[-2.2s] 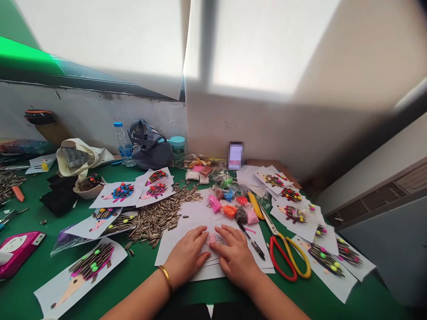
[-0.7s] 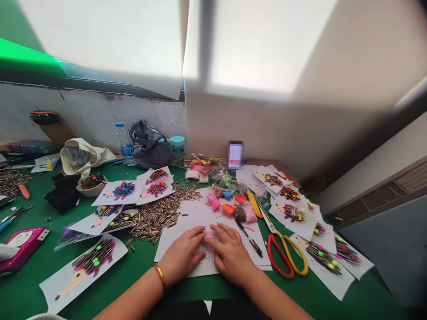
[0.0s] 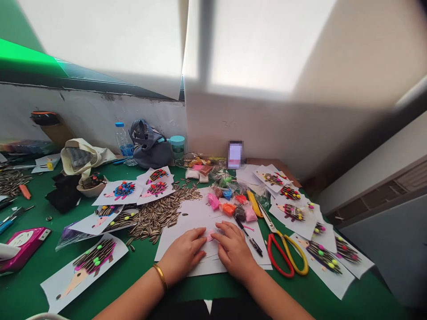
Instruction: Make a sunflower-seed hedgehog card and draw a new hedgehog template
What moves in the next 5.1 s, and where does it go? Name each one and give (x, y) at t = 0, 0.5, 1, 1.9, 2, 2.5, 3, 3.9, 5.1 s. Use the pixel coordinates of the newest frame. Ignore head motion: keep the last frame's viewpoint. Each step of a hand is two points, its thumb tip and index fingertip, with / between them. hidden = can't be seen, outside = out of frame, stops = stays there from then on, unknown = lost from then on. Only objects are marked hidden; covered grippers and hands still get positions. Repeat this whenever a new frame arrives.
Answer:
right hand: (223, 244)/(211, 235) (213, 255)/(203, 243) (218, 252)/(209, 247) (216, 253)/(205, 243) (217, 252)/(207, 244) (219, 250)/(210, 243) (219, 249)/(210, 238) (215, 247)/(209, 230) (214, 247)/(210, 231)

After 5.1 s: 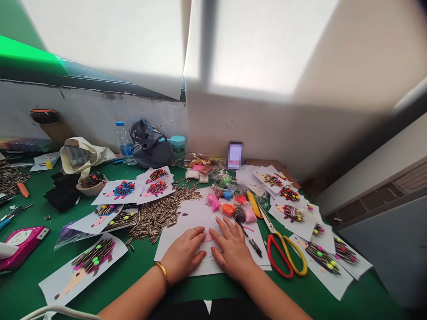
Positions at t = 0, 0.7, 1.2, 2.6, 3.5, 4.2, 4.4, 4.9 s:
small plastic bag of black clay: (240, 214) (240, 214) (240, 214) (231, 212) (225, 229) (223, 237) stops
left hand: (202, 252)/(208, 236) (201, 251)/(206, 236) (201, 250)/(207, 232) (212, 232)/(213, 217) (214, 231)/(219, 226) (215, 234)/(217, 235) (216, 233)/(218, 233) (215, 235)/(215, 236)
right hand: (214, 247)/(210, 231) (212, 252)/(205, 238) (226, 238)/(222, 222) (241, 220)/(234, 208) (227, 232)/(221, 227) (225, 238)/(219, 235) (226, 238)/(221, 236) (227, 238)/(223, 236)

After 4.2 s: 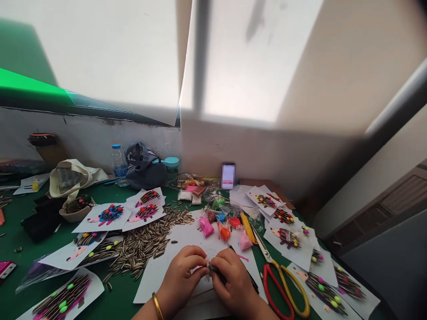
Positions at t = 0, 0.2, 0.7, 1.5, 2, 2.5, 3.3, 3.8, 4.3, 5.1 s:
small plastic bag of black clay: (215, 270) (216, 270) (217, 269) (219, 267) (219, 266) (220, 268) (223, 262) (234, 243) (236, 241) (237, 244)
tiny piece of black clay: hidden hidden hidden hidden hidden (209, 262) (202, 251) (198, 248) (200, 255) (207, 268)
left hand: (206, 267)/(209, 268) (207, 265)/(209, 265) (206, 268)/(206, 269) (206, 263)/(207, 263) (204, 261)/(209, 260) (208, 265)/(209, 261) (200, 253)/(204, 249) (197, 249)/(199, 246) (200, 254)/(198, 256) (209, 263)/(208, 272)
right hand: (217, 272)/(210, 267) (218, 272)/(212, 270) (219, 272)/(215, 269) (220, 269)/(215, 265) (220, 268)/(215, 265) (220, 269)/(216, 266) (224, 263)/(220, 258) (236, 246)/(232, 236) (240, 243)/(236, 233) (212, 272)/(208, 263)

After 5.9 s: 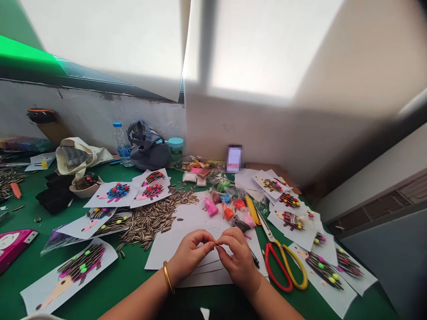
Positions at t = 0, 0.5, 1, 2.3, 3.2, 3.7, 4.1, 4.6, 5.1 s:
small plastic bag of black clay: (241, 223) (241, 223) (241, 223) (241, 223) (241, 223) (238, 223) (238, 223) (210, 234) (207, 235)
tiny piece of black clay: (216, 244) (217, 242) (214, 241) (212, 242) (209, 235) (208, 235) (208, 235) hidden hidden
left hand: (215, 243)/(215, 245) (213, 240)/(213, 239) (215, 242)/(215, 242) (213, 242)/(213, 242) (208, 236)/(210, 237) (208, 236)/(209, 238) (208, 236)/(209, 240) (217, 252)/(218, 256) (215, 248)/(219, 246)
right hand: (220, 246)/(216, 245) (229, 239)/(225, 239) (218, 244)/(213, 241) (223, 237)/(221, 239) (236, 209)/(231, 209) (236, 209)/(232, 212) (236, 209)/(234, 213) (216, 228)/(215, 232) (213, 238)/(204, 227)

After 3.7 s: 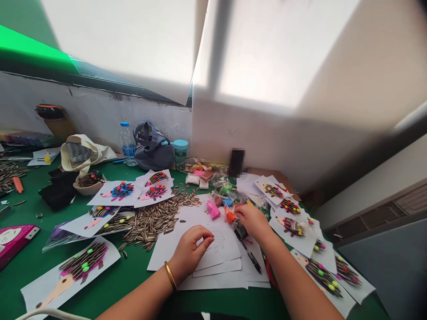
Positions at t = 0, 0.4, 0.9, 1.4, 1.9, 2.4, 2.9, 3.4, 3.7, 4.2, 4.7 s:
small plastic bag of black clay: (241, 227) (241, 227) (215, 237) (212, 237) (211, 237) (239, 213) stops
tiny piece of black clay: (213, 237) (213, 237) hidden hidden hidden (211, 235) (211, 234) (202, 225) (202, 231) stops
left hand: (213, 238)/(213, 241) (213, 238)/(214, 242) (222, 255)/(223, 258) (219, 250)/(224, 249) (219, 252)/(223, 252) (210, 236)/(210, 238) (209, 233)/(210, 235) (202, 224)/(201, 229) (201, 230)/(201, 229) (203, 235)/(205, 233) (202, 233)/(204, 232)
right hand: (239, 213)/(235, 215) (239, 212)/(237, 217) (221, 230)/(220, 234) (219, 240)/(210, 229) (219, 244)/(217, 232) (244, 215)/(240, 215) (234, 240)/(227, 229) (226, 247)/(220, 234) stops

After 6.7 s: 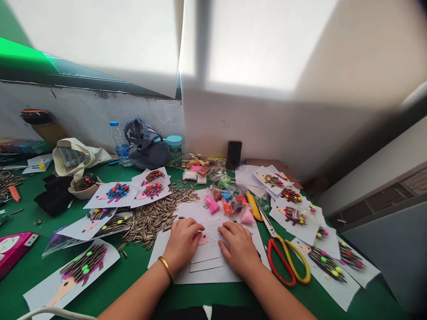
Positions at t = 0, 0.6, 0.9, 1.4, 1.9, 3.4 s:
left hand: (198, 233)/(205, 231) (200, 236)/(206, 237) (202, 237)/(207, 239) (193, 229)/(200, 225) (194, 224)/(197, 221) (195, 227)/(200, 222)
right hand: (223, 240)/(218, 229) (223, 240)/(218, 229) (223, 240)/(218, 230) (226, 237)/(221, 228) (242, 219)/(237, 217) (216, 189)/(218, 190)

